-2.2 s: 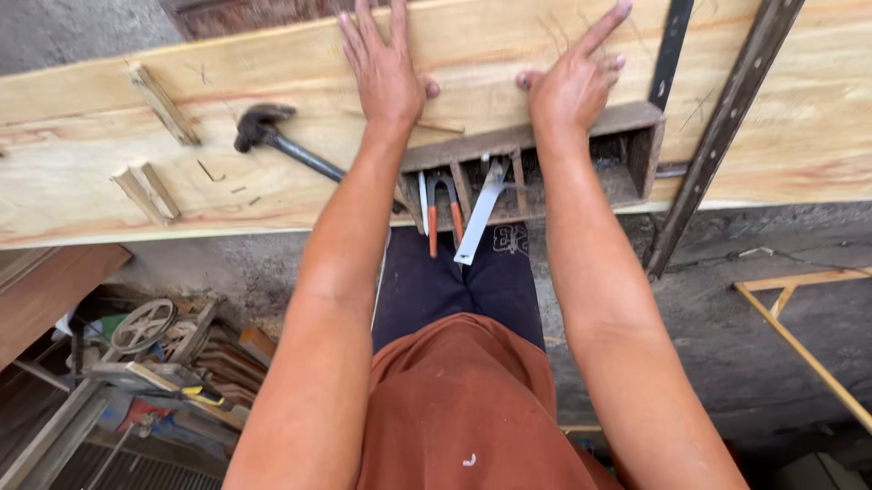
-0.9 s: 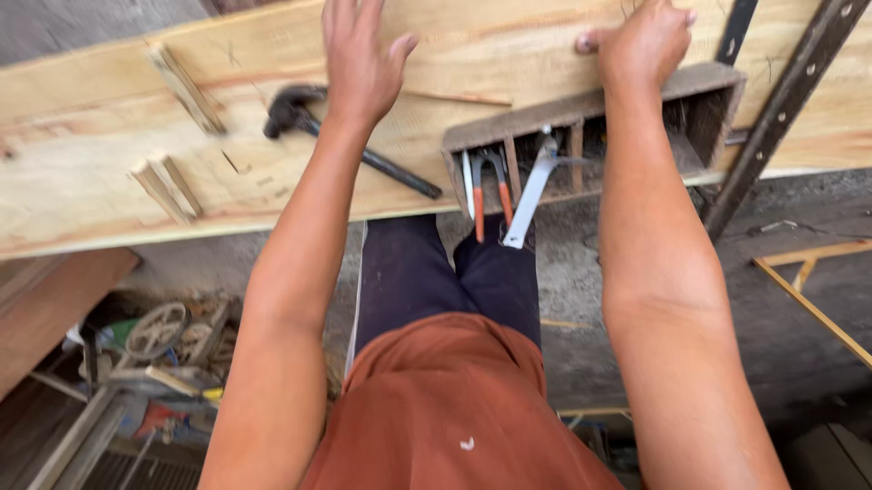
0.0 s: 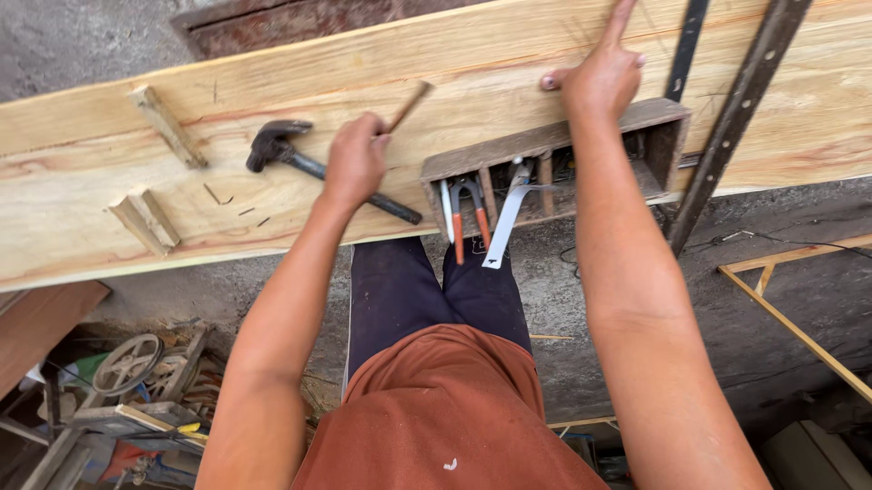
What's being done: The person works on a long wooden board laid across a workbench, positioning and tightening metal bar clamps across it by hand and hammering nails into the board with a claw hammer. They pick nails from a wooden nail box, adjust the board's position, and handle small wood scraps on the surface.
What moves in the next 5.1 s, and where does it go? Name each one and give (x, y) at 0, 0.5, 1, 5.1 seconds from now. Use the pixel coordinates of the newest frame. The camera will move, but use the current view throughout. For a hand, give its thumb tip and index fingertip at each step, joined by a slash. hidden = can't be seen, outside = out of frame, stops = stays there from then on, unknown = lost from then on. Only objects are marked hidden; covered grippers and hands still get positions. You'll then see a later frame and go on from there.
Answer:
thin brown wood sliver: (396, 118) outside (223, 6) (398, 147)
long metal bar clamp: (738, 106) (738, 106) (711, 116) (679, 215)
left hand: (385, 135)/(382, 126) outside (230, 31)/(224, 43) (388, 157)/(383, 158)
right hand: (549, 82)/outside (522, 96)/(623, 3) (677, 205)/(703, 188) (668, 183)/(676, 170)

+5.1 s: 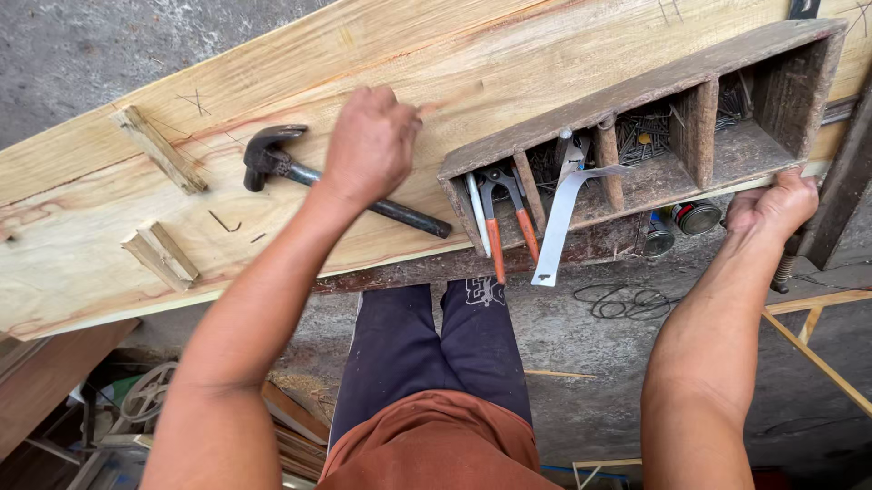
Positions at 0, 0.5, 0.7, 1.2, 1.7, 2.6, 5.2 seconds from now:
thin brown wood sliver: (429, 106) (444, 151) stops
right hand: (784, 157)/(795, 139) (819, 165)/(799, 116) (824, 162)/(801, 108) (818, 176)/(798, 124) (808, 175)/(793, 132) (791, 171)/(793, 161) (619, 286)/(632, 270)

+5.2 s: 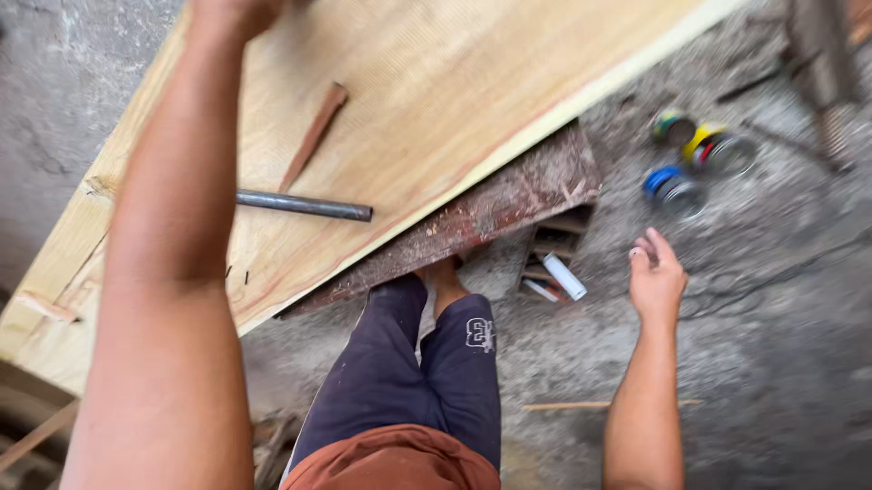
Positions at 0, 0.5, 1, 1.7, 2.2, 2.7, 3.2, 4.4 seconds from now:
claw hammer: (266, 199) (266, 199) (266, 199) (266, 199) (266, 199) (266, 199) (301, 167) (281, 228)
right hand: (634, 252)/(647, 231) (638, 82)/(648, 67) (614, 66)/(616, 52) (726, 111)/(723, 83) (673, 132)/(672, 125) (676, 112)/(675, 105) (744, 72)/(732, 66) (683, 115)/(682, 100)

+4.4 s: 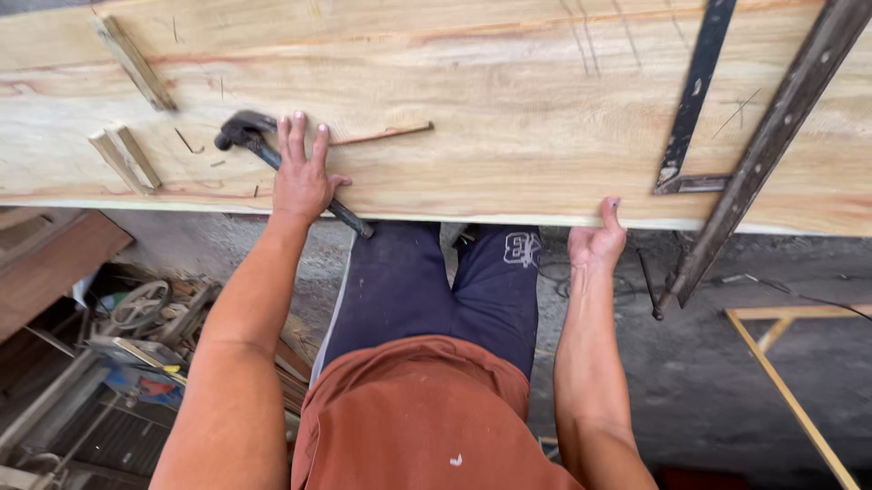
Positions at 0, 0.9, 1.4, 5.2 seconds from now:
claw hammer: (286, 169) (306, 160) (286, 163) (249, 152)
left hand: (348, 185)/(325, 128) (390, 171)/(364, 121) (360, 152)/(353, 152) outside
right hand: (611, 199)/(619, 183) (599, 62)/(642, 16) outside unknown

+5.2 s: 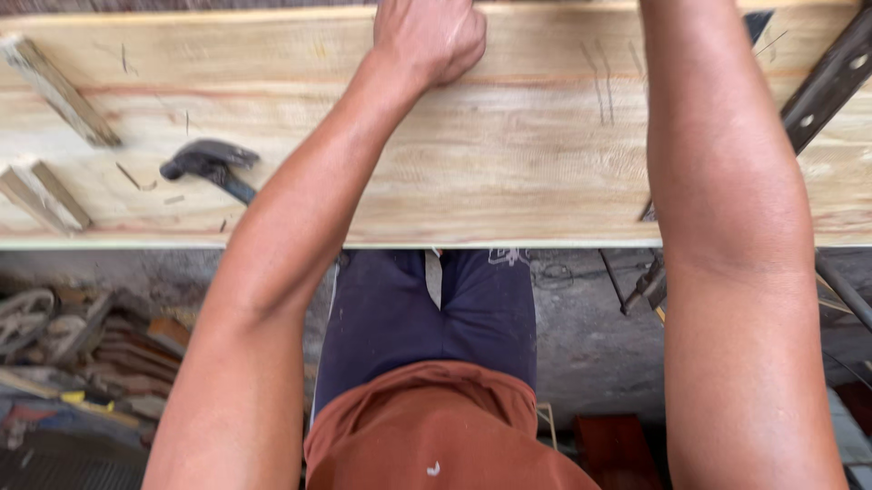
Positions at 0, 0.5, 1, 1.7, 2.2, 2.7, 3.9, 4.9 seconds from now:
black metal try square: (756, 30) (756, 30) (756, 30) (756, 30) (756, 30) (756, 30) (756, 30) (663, 108)
left hand: (468, 16)/(457, 23) (455, 26)/(450, 50) (433, 123)/(418, 1) (453, 58)/outside (430, 19)/(416, 5) (442, 64)/outside (403, 104)/outside (376, 97)/outside

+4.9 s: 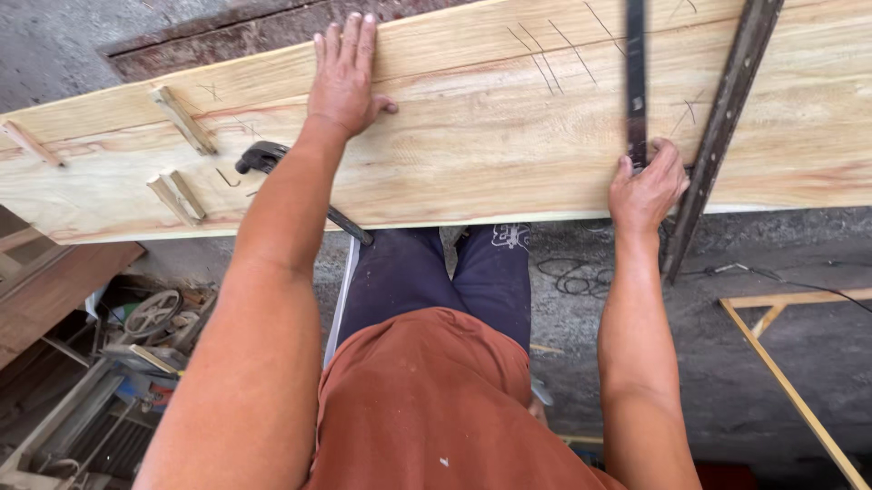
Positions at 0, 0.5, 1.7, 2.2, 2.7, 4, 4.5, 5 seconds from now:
black metal try square: (636, 88) (584, 139) outside outside outside hidden hidden hidden
long metal bar clamp: (722, 116) (722, 116) (722, 116) (722, 108) (554, 108) (573, 190) (562, 198) (552, 184)
left hand: (395, 109)/(364, 20) (380, 113)/(345, 22) (389, 106)/(356, 13) (397, 105)/(364, 14) (408, 109)/(376, 17) unknown
right hand: (628, 165)/(663, 146) (607, 190)/(621, 171) (869, 147)/outside (718, 86)/(736, 67) (567, 108)/(581, 88) (581, 284)/(569, 247) (577, 329)/(575, 302) (567, 271)/(540, 245)

